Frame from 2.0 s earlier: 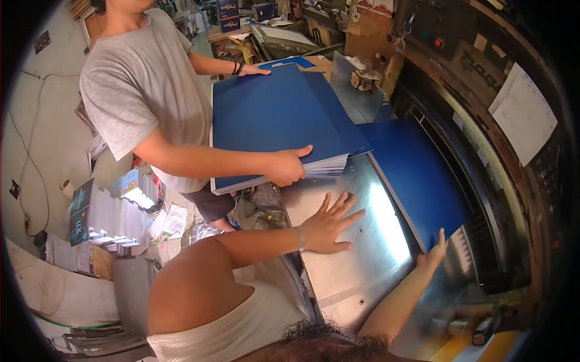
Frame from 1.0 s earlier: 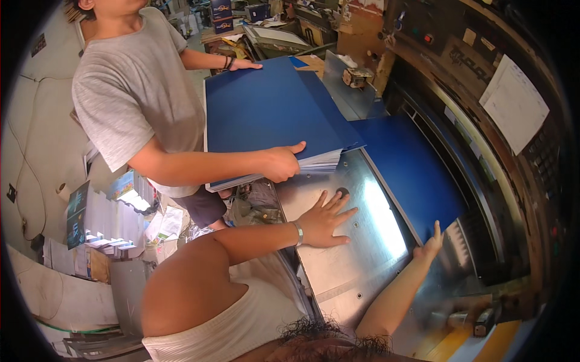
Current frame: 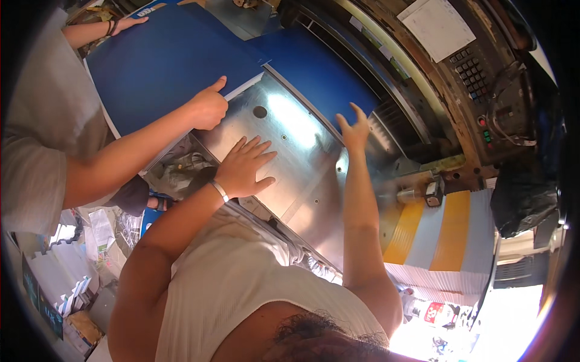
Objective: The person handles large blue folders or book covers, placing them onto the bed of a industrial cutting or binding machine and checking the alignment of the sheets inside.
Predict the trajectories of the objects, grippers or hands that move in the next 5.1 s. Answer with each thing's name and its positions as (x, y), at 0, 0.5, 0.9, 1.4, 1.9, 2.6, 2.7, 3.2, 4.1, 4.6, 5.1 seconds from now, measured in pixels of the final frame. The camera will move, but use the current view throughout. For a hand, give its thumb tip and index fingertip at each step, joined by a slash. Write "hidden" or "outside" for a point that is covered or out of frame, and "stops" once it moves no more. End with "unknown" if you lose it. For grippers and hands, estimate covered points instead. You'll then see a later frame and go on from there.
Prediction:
right hand: (339, 116)/(355, 105) (330, 122)/(333, 108) (329, 120)/(328, 105) (333, 113)/(331, 103) (327, 119)/(329, 104) (329, 120)/(329, 106) (329, 120)/(330, 107) (330, 119)/(329, 109) stops

